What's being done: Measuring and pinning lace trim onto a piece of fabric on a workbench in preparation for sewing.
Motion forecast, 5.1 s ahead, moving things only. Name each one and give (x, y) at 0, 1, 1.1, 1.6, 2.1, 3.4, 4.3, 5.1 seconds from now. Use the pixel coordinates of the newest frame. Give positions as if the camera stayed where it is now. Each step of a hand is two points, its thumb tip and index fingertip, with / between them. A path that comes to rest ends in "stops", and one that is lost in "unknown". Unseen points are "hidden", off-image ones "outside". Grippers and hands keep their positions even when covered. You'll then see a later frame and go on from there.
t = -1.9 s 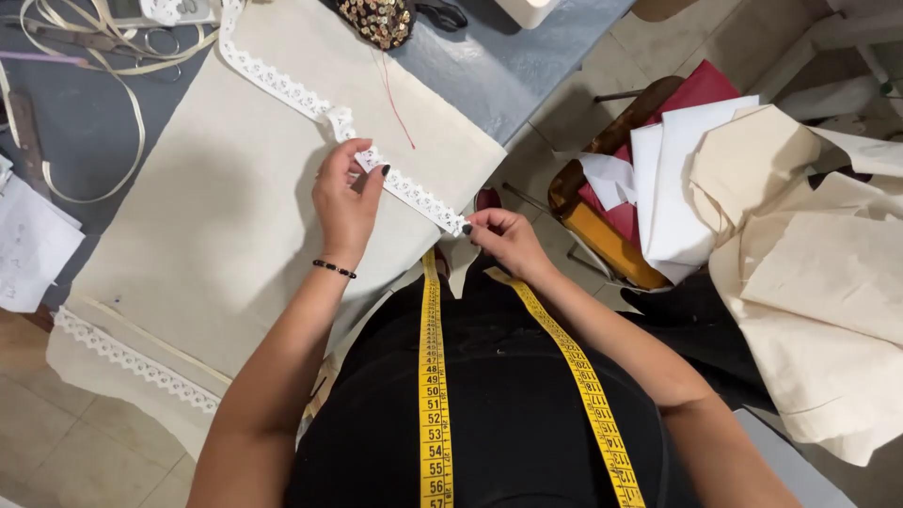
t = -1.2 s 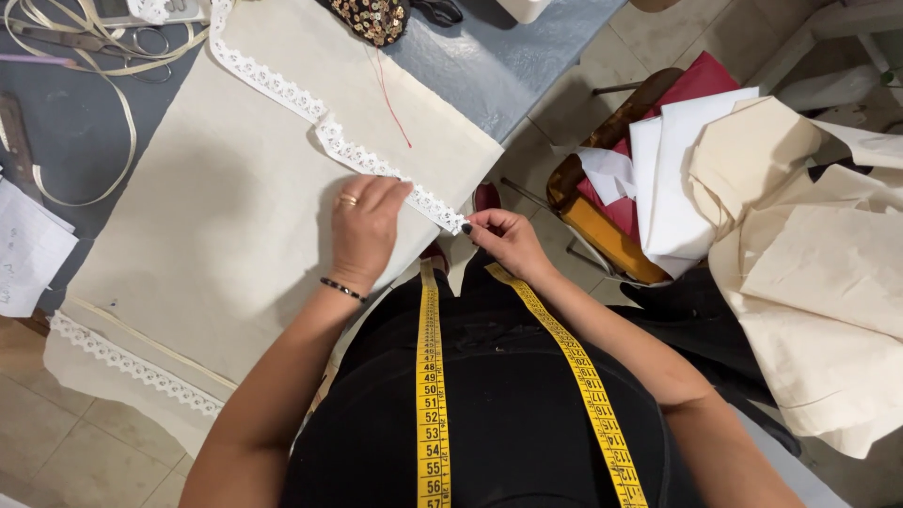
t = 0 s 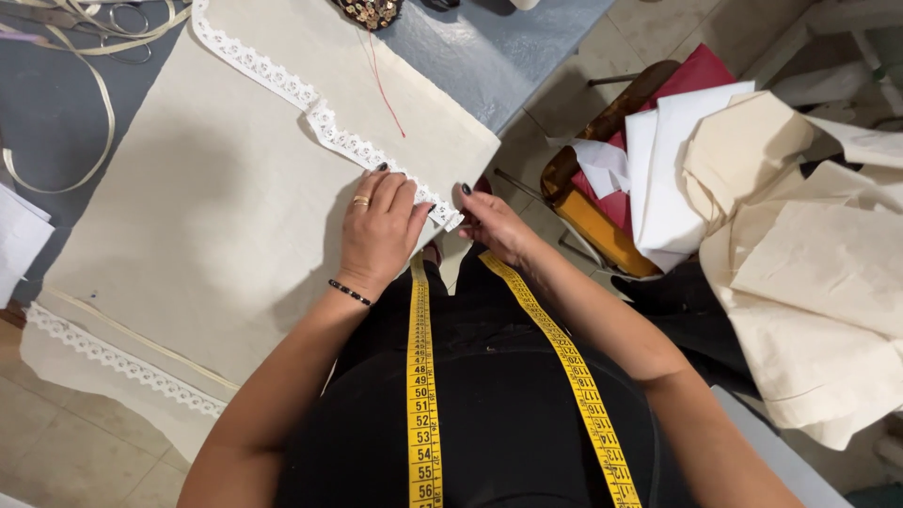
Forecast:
white lace trim strip: (320, 121) (355, 148) (355, 150) (358, 149) (379, 153) (380, 167) stops
cream fabric panel: (233, 212) (233, 212) (233, 212) (233, 212) (282, 282) (299, 309) stops
left hand: (433, 201)/(413, 183) (441, 220)/(415, 183) (440, 216)/(412, 182) (428, 206)/(410, 181) (455, 223)/(449, 221) (462, 221)/(460, 214) (465, 217)/(458, 209) (452, 220)/(462, 219)
right hand: (458, 191)/(456, 207) (455, 230)/(464, 226) (455, 230)/(466, 224) (463, 223)/(467, 221) (463, 221)/(468, 218) (453, 213)/(449, 221) (452, 210)/(451, 215) (450, 209)/(447, 214)

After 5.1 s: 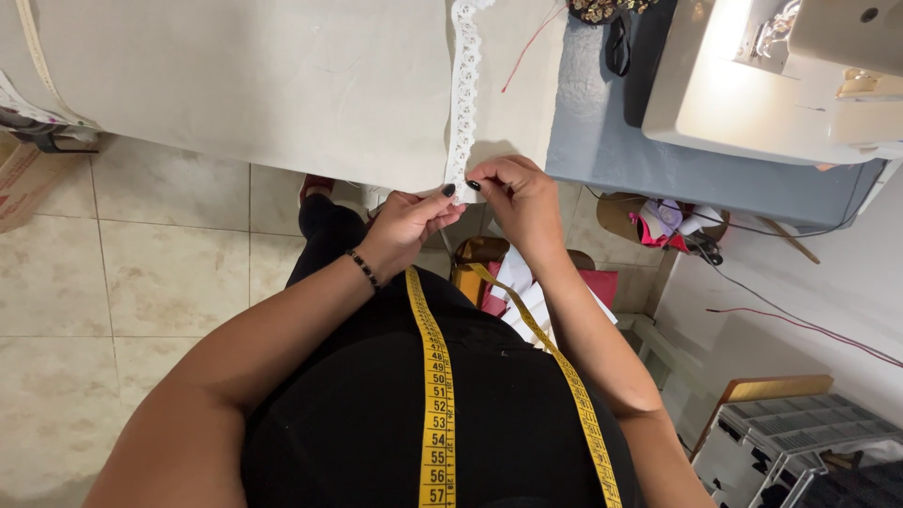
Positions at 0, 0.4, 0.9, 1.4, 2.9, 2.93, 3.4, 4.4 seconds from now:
white lace trim strip: (464, 85) (464, 84) (466, 48) outside (469, 20) (469, 20) (465, 0) outside
cream fabric panel: (275, 78) (275, 76) (254, 19) outside outside outside outside outside
left hand: (456, 189)/(455, 197) (455, 191)/(453, 200) (459, 208)/(451, 204) (478, 61)/(499, 47) outside outside outside outside
right hand: (474, 180)/(471, 179) (472, 182)/(475, 168) (460, 199)/(463, 205) (455, 197)/(459, 202) (455, 201)/(452, 207) stops

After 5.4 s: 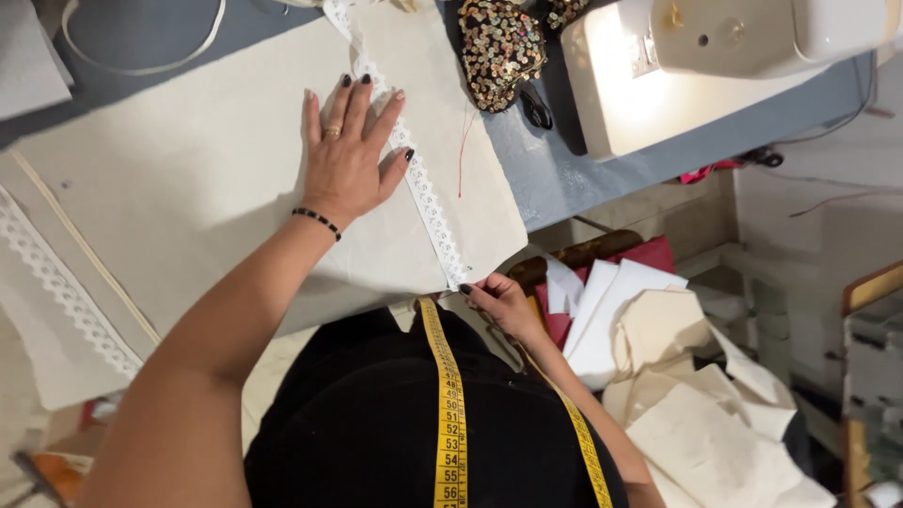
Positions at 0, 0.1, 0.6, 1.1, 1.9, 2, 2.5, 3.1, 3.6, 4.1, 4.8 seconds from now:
white lace trim strip: (411, 162) (415, 168) (413, 165) (408, 150) (400, 144) (397, 142) (396, 143) (397, 138) (401, 142) stops
left hand: (405, 155)/(399, 95) (404, 155)/(399, 100) (396, 148)/(381, 100) (414, 167)/(380, 96) (420, 175)/(377, 96) (420, 176)/(377, 96) (417, 177)/(376, 94) (402, 153)/(378, 93) (405, 162)/(378, 92) stops
right hand: (468, 291)/(467, 295) (468, 291)/(467, 292) (469, 288)/(480, 297) (469, 288)/(469, 289) (539, 81)/(520, 70) (519, 24)/(504, 0) (508, 19)/(507, 18) (426, 183)/(428, 180) (436, 191)/(435, 183) (424, 195)/(416, 188) (421, 190)/(418, 185)

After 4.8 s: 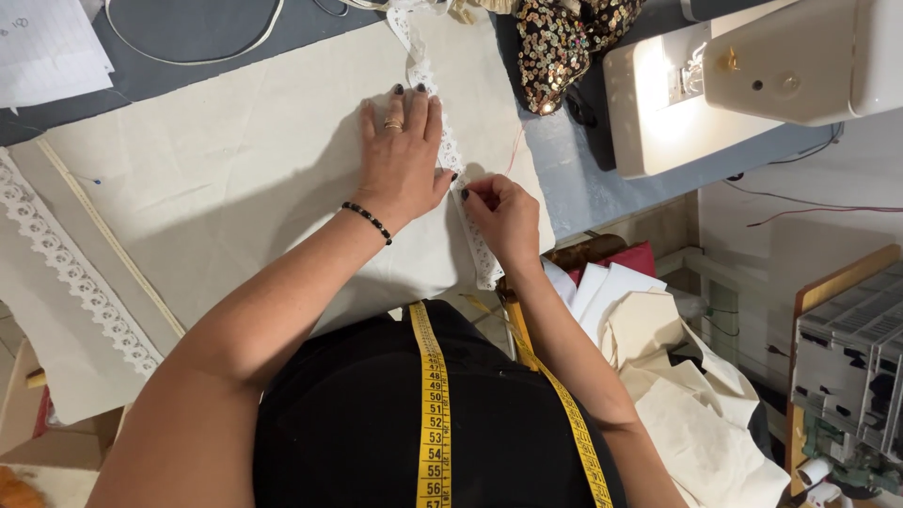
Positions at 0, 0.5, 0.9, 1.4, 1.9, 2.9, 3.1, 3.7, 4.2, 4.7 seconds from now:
white lace trim strip: (450, 152) (451, 151) (450, 148) (448, 146) (451, 147) (458, 163) (458, 163) (453, 160) (452, 172) (454, 155)
cream fabric panel: (268, 198) (268, 198) (268, 198) (268, 198) (268, 198) (272, 208) (278, 202) (293, 208) (294, 227) (332, 213)
left hand: (450, 171)/(432, 99) (451, 169)/(433, 100) (447, 161)/(435, 100) (445, 166)/(436, 101) (464, 167)/(438, 98) (310, 302)/(256, 265) (118, 341)/(41, 352) (102, 422)/(96, 406) (112, 429)/(102, 409) (195, 261)/(151, 239)
right hand: (471, 198)/(468, 192) (467, 188)/(465, 187) (470, 188)/(466, 185) (459, 187)/(463, 181) (460, 242)/(476, 203) (554, 238)/(561, 217) (550, 228)/(559, 196) (543, 211)/(548, 213) (544, 258)/(545, 261) (509, 252)/(507, 228)

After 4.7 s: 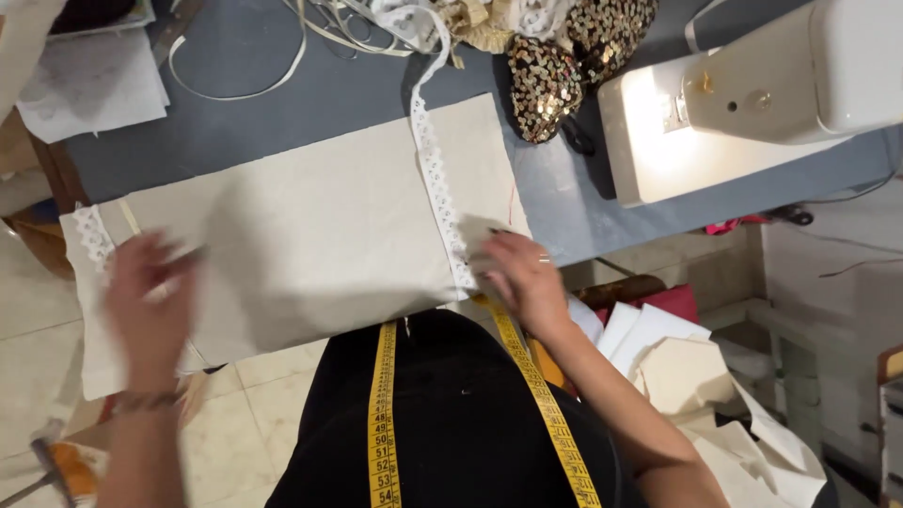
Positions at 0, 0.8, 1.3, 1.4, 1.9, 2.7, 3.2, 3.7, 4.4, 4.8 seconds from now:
white lace trim strip: (435, 176) (419, 134) (422, 139) (425, 140) (425, 137) (435, 172) (431, 171) (430, 166) (436, 180) (436, 180)
yellow measuring tape: (381, 412) (381, 412) (381, 412) (381, 412) (381, 412) (381, 412) (381, 412) (381, 412) (520, 314) (573, 269)
left hand: (199, 257)/(163, 235) (406, 75)/(402, 73) (407, 77)/(396, 68) (413, 75)/(400, 66) (389, 68)/(397, 49) (381, 77)/(381, 83) (383, 66)/(377, 66) (394, 72)/(381, 54) (442, 384)/(445, 393) (503, 326)/(519, 306)
right hand: (487, 271)/(484, 247) (438, 276)/(440, 227) (436, 270)/(442, 224) (436, 270)/(441, 223) (436, 269)/(440, 221) (570, 252)/(565, 238) (538, 250)/(533, 232) (494, 229)/(484, 216) (599, 325)/(587, 320) (641, 262)/(596, 257)

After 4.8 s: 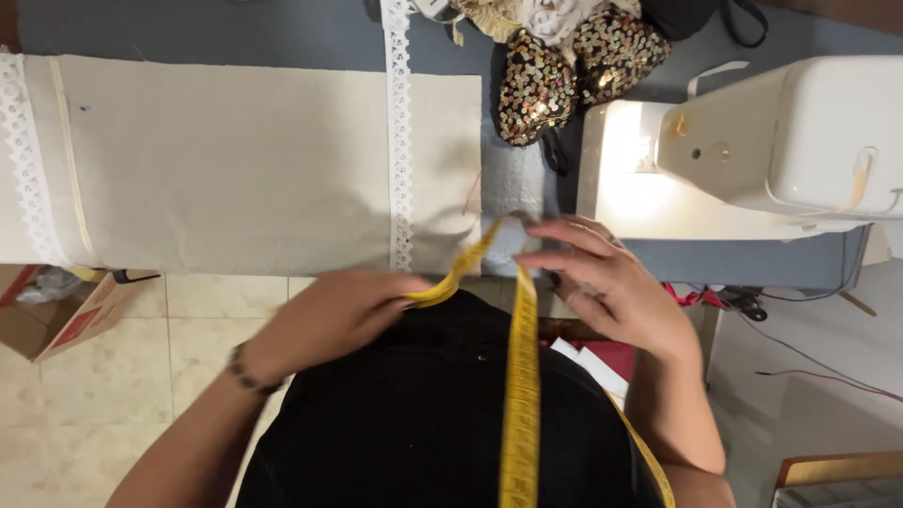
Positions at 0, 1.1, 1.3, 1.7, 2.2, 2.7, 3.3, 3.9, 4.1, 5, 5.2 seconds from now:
yellow measuring tape: (519, 289) (458, 292) (456, 294) (459, 295) (460, 296) (461, 296) (460, 298) (459, 297) (457, 299) (455, 294) (462, 311)
left hand: (403, 308)/(429, 293) (400, 255)/(399, 233) (384, 275)/(400, 257) (385, 278)/(415, 244) (385, 273)/(412, 244) (385, 275)/(412, 243) (382, 274)/(412, 242) (374, 262)/(399, 237) (388, 270)/(411, 243) (430, 285)/(441, 233) (437, 320)/(439, 317)
right hand: (560, 283)/(517, 264) (467, 237)/(467, 232) (467, 237)/(466, 229) (469, 238)/(468, 232) (491, 233)/(484, 222) (490, 235)/(486, 223) (489, 234)/(486, 223) (489, 238)/(486, 226) (489, 237)/(485, 226) (483, 274)/(480, 266) (567, 401)/(569, 409)

